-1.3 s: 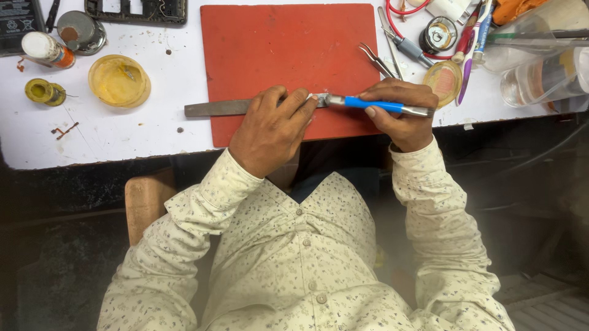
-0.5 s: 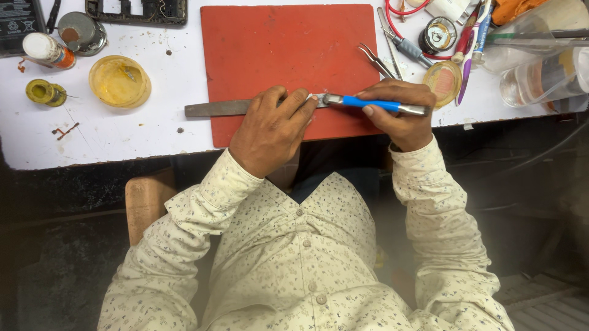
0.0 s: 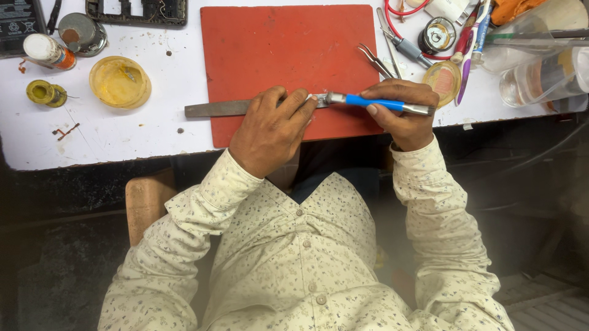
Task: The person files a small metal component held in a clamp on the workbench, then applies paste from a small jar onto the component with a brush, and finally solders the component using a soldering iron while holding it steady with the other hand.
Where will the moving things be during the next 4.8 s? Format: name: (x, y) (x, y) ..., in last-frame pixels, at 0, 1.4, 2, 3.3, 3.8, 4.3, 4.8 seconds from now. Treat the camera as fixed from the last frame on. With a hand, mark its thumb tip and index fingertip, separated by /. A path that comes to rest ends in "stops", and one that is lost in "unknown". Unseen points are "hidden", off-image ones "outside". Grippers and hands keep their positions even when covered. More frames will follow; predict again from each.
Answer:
left hand: (309, 116)/(313, 98) (308, 118)/(312, 97) (308, 118)/(313, 98) (307, 117)/(312, 97) (272, 86)/(282, 78) stops

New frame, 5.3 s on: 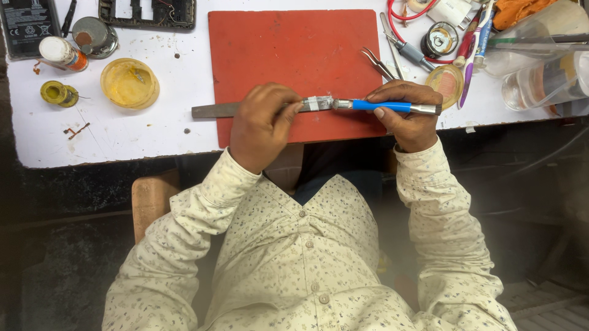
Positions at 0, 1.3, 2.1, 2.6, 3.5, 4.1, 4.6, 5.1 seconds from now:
blue-handled metal brush: (385, 107) (381, 107) (377, 108) (402, 100) stops
left hand: (300, 103)/(296, 102) (315, 124)/(316, 103) (315, 123)/(316, 103) (304, 114)/(301, 99) stops
right hand: (373, 109)/(372, 98) (371, 109)/(370, 98) (370, 114)/(368, 101) (392, 99)/(390, 88) stops

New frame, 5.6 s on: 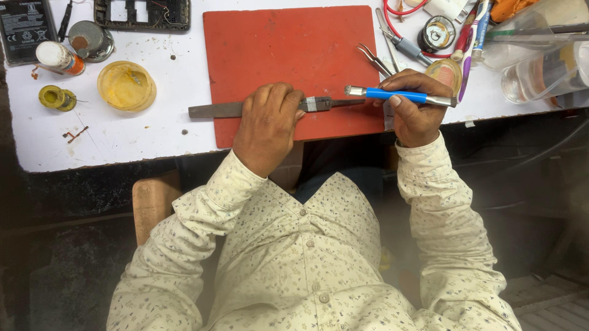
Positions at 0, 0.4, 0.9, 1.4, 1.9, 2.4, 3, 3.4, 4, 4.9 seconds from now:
blue-handled metal brush: (399, 96) (395, 99) (376, 111) (375, 111) (383, 107) (385, 106) (379, 107) (384, 104) stops
right hand: (389, 95)/(386, 86) (384, 99)/(382, 89) (364, 114)/(362, 103) (367, 112)/(366, 103) (371, 110)/(368, 100) stops

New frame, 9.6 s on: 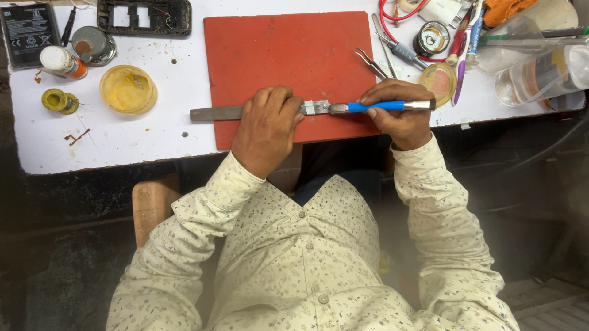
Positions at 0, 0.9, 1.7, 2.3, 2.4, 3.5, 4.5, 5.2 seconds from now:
blue-handled metal brush: (381, 107) (373, 109) (381, 107) (382, 107) (379, 107) (415, 27) (359, 5) (359, 5)
left hand: (303, 117)/(301, 104) (302, 117)/(301, 105) (303, 117)/(300, 104) (303, 117)/(301, 103) (303, 117)/(301, 103) (310, 110)/(306, 95) (211, 71)/(127, 46) (183, 83)/(81, 56)
right hand: (368, 110)/(365, 100) (367, 112)/(363, 101) (369, 111)/(366, 99) (368, 110)/(366, 100) (368, 111)/(365, 100) (414, 27)/(411, 14) (484, 55)/(492, 43) (412, 70)/(414, 60)

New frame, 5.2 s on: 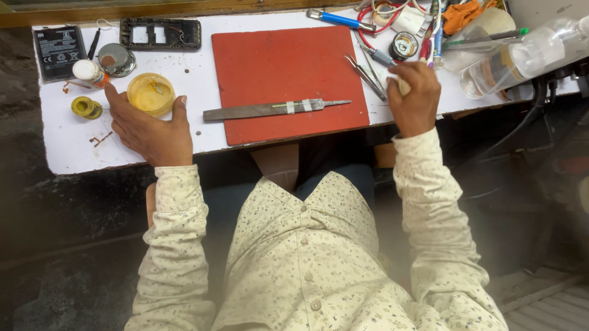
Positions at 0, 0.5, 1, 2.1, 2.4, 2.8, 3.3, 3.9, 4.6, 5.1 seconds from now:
small jar of yellow paste: (151, 96) (151, 96) (154, 96) (180, 91) (190, 92) (195, 91) (192, 90) (167, 89) stops
curved metal tweezers: (365, 77) (365, 77) (364, 76) (317, 110) (261, 102) (236, 91) (278, 85) (367, 130) (351, 134) (351, 134)
left hand: (187, 95)/(97, 72) (190, 98)/(101, 77) (191, 94)/(118, 72) (209, 93)/(155, 59) (217, 96)/(173, 60) (223, 99)/(184, 64) (221, 97)/(179, 63) (198, 94)/(138, 72) (196, 98)/(136, 77) (196, 97)/(135, 77)
right hand: (391, 75)/(391, 66) (374, 54)/(376, 51) (373, 54)/(371, 46) (306, 110)/(313, 99) (253, 101)/(252, 92) (230, 86)/(226, 79) (281, 86)/(282, 75) (356, 124)/(361, 120) (344, 129)/(344, 125) (345, 128)/(343, 125)

